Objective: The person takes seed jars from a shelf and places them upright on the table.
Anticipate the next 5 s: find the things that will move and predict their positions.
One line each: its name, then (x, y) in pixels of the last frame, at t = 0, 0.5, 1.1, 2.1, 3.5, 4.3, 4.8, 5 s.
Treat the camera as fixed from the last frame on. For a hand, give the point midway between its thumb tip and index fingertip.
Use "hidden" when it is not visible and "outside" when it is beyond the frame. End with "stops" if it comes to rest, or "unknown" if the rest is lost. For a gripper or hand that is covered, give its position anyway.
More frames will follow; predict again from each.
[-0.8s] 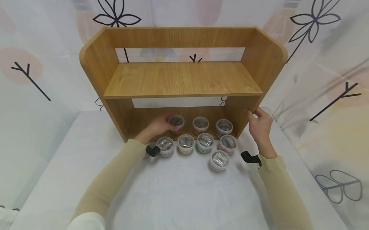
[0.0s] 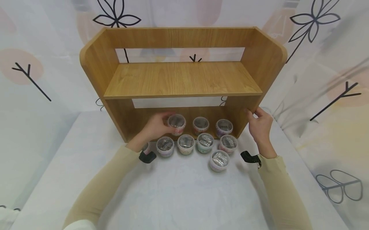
small clear seed jar with pink label: (176, 124) (181, 128) (185, 136) (195, 155) (197, 162) stops
left hand: (182, 123) (186, 127) (191, 135) (202, 154) (203, 162) (198, 155) (196, 147) (196, 140)

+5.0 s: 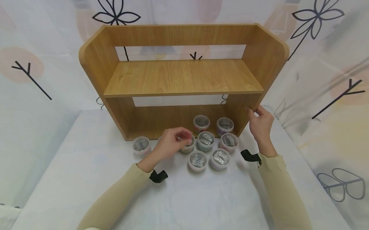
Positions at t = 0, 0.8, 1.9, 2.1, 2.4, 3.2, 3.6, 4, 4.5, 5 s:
left hand: (196, 139) (202, 121) (207, 119) (207, 120) (207, 122) (207, 120) (207, 118) (206, 117) (206, 118) (206, 126)

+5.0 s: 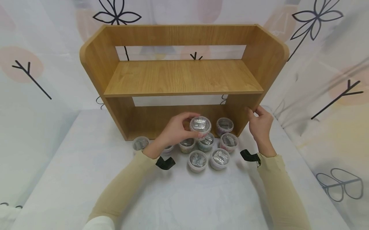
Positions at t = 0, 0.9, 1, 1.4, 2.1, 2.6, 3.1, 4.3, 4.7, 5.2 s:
small clear seed jar with red label: (200, 127) (187, 142) (185, 143) (179, 148) (176, 159) (176, 161) stops
left hand: (206, 126) (193, 142) (191, 143) (186, 148) (182, 158) (181, 161) (181, 162) (179, 157) (179, 152) (183, 144)

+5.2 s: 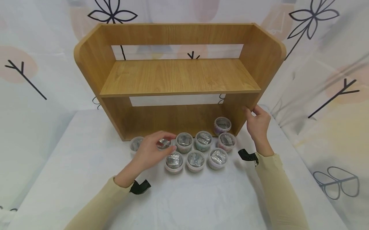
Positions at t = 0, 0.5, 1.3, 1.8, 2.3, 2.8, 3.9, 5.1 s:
left hand: (180, 144) (191, 135) (209, 124) (216, 118) (220, 114) (225, 114) (227, 121) (229, 123)

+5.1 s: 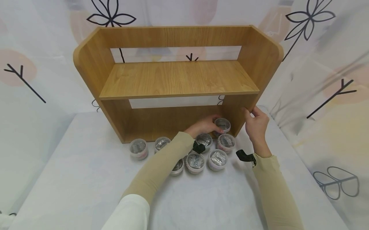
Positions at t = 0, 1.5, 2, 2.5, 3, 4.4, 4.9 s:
small clear seed jar with purple label: (222, 127) (222, 120) (223, 127) (218, 133) (210, 136) (176, 149) (159, 150)
left hand: (228, 124) (229, 118) (229, 125) (225, 131) (217, 135) (182, 148) (165, 150)

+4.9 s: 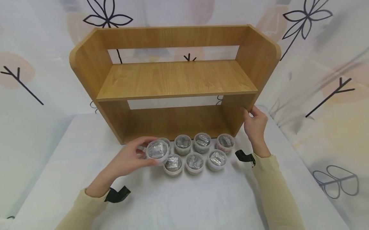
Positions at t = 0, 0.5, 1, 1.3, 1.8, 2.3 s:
small clear seed jar with purple label: (157, 151) (151, 155) (149, 161) (149, 164) stops
left hand: (164, 151) (157, 154) (154, 161) (154, 164) stops

